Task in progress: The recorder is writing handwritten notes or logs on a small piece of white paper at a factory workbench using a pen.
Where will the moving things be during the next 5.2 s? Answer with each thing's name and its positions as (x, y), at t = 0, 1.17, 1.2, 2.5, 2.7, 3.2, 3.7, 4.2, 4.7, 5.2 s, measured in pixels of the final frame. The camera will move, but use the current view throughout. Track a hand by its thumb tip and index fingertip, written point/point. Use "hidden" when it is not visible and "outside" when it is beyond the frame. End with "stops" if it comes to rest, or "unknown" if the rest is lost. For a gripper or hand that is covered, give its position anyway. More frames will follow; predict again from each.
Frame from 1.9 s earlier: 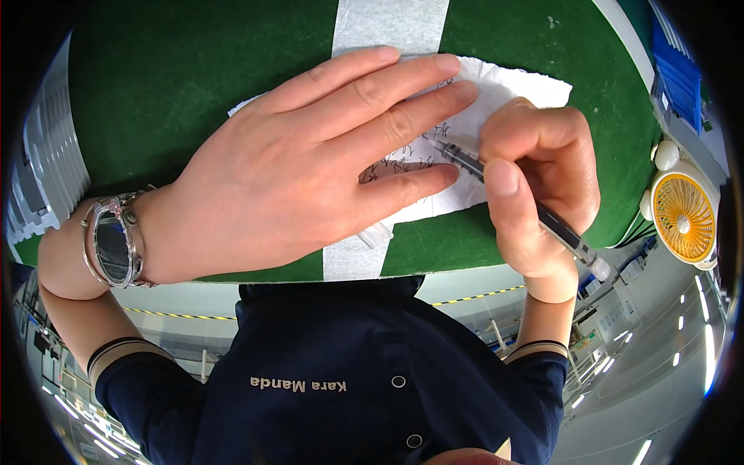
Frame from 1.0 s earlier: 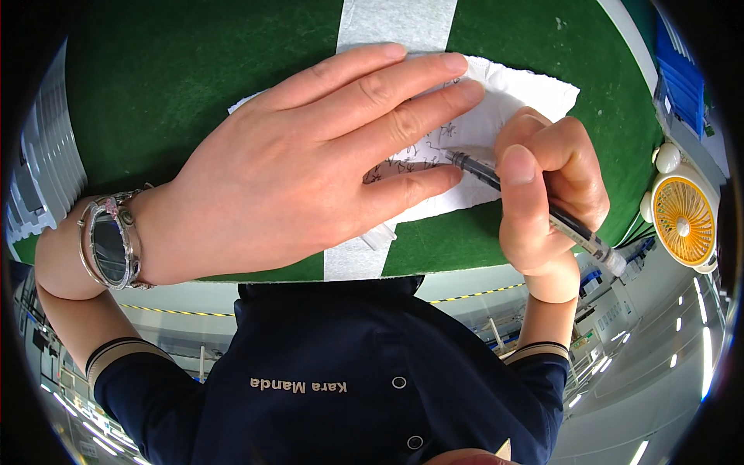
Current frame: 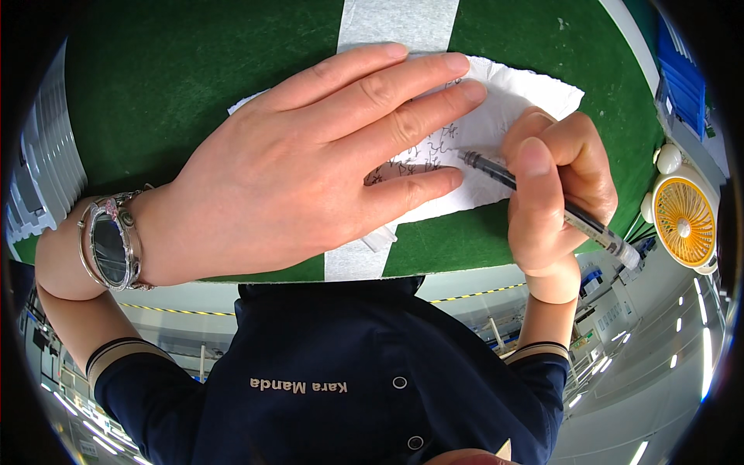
black gel pen: (546, 205) (612, 193) (615, 194) (564, 178) (562, 180) (564, 181) (595, 178) (586, 190) (576, 171) (578, 169)
right hand: (503, 148)/(524, 169) (642, 158)/(620, 191) (647, 160)/(625, 192) (547, 117)/(551, 149) (548, 118)/(552, 151) (549, 119)/(556, 153) (598, 123)/(593, 159) (593, 135)/(588, 172) (577, 113)/(570, 153) (570, 113)/(566, 147)

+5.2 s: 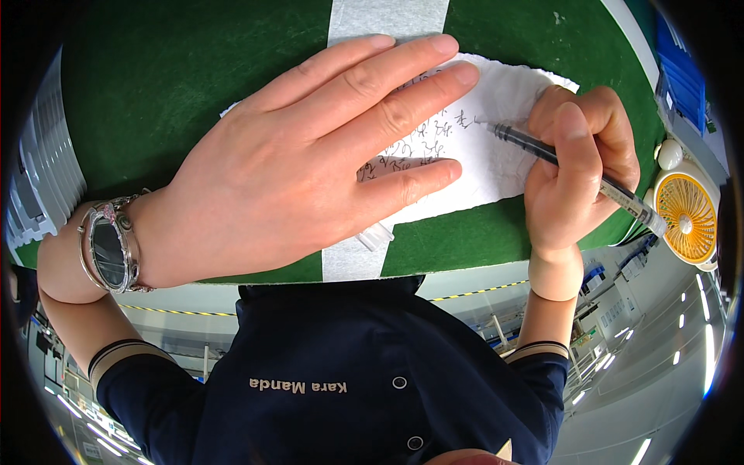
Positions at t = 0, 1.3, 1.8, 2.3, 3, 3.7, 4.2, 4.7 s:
black gel pen: (574, 169) (584, 169) (585, 166) (587, 159) (596, 159) (597, 161) (597, 162) (674, 182)
clear plastic pen cap: (374, 236) hidden hidden (353, 242) (358, 241) stops
right hand: (566, 109)/(562, 145) (578, 111)/(575, 155) (575, 111)/(572, 149) (577, 91)/(573, 145) (582, 95)/(578, 143) (583, 99)/(581, 145) (585, 100)/(579, 145) (700, 180)/(671, 179)

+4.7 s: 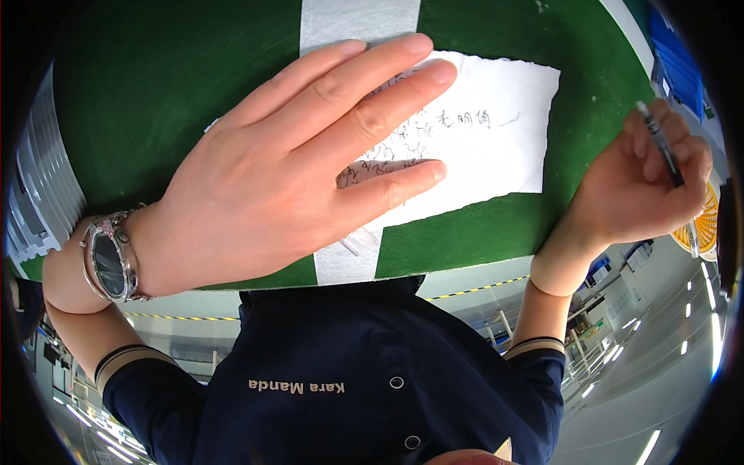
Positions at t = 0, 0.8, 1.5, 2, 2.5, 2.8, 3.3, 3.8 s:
black gel pen: (673, 170) (637, 101) (625, 97) (633, 152) (567, 167) (566, 148) (567, 148) (565, 142)
left hand: (368, 175)/(430, 159) (359, 169)/(427, 158) (363, 177)/(422, 167) (351, 187)/(436, 156) (368, 182)/(436, 156) (370, 181)/(436, 155) stops
right hand: (700, 167)/(669, 167) (660, 111)/(621, 60) (636, 89)/(594, 31) (679, 168)/(603, 112) (579, 102)/(553, 141) (576, 78)/(548, 123) (579, 78)/(549, 121) (570, 81)/(546, 121)

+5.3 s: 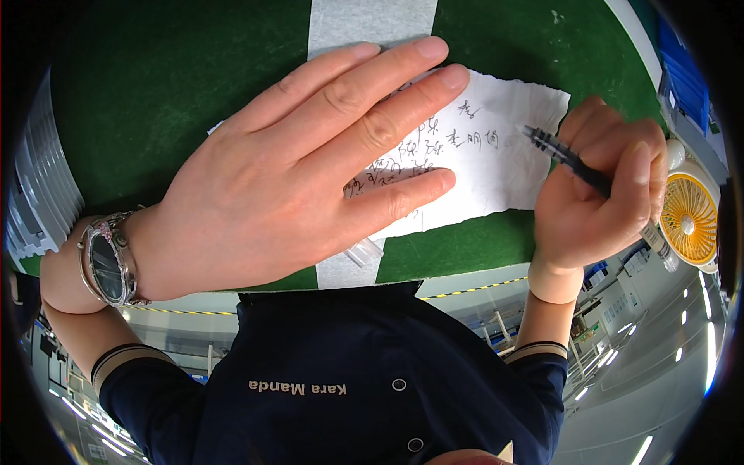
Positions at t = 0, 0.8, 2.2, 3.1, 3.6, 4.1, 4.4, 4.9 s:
black gel pen: (603, 185) (554, 202) (561, 206) (614, 184) (611, 187) (612, 197) (582, 187) (554, 167)
clear plastic pen cap: (364, 252) (369, 250) (366, 254) (364, 249) (362, 251) (365, 244) stops
left hand: (380, 190)/(444, 167) (378, 190)/(438, 172) (376, 189)/(433, 174) (376, 182)/(439, 173) (376, 189)/(446, 175) (378, 188)/(449, 160) (351, 187)/(435, 158) (358, 190)/(444, 153)
right hand: (641, 141)/(601, 169) (550, 142)/(537, 172) (551, 139)/(540, 176) (669, 162)/(615, 159) (671, 199)/(596, 138) (672, 203)/(589, 153) (611, 148)/(565, 156) (538, 103)/(535, 137)

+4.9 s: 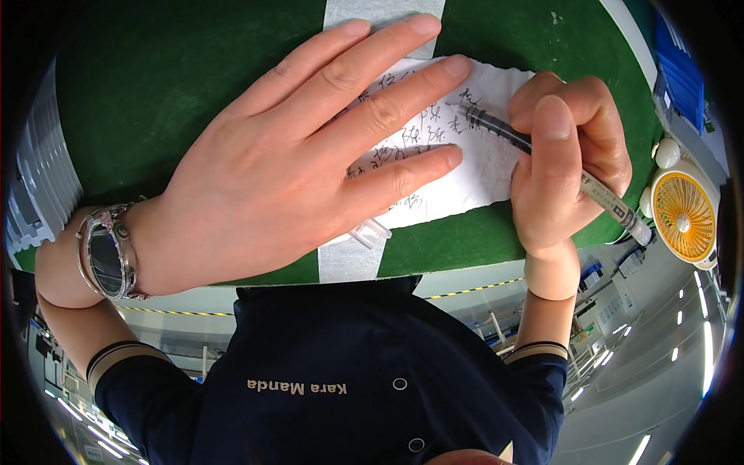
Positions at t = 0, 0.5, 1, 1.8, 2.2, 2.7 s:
black gel pen: (553, 163) (554, 172) (561, 157) (567, 164) (644, 141) (546, 122)
small white paper with handwriting: (405, 139) (405, 139) (405, 139) (405, 139) (405, 139) (391, 120)
clear plastic pen cap: (370, 234) (369, 234) (369, 231) (366, 231) (357, 248) outside
left hand: (360, 183)/(446, 148) (367, 184)/(445, 151) (368, 181)/(444, 148) (365, 171)/(442, 144) (376, 180)/(448, 145) outside
right hand: (539, 101)/(535, 134) (537, 111)/(535, 145) (549, 95)/(544, 133) (559, 106)/(550, 128) (686, 158)/(605, 61) (526, 97)/(540, 88)

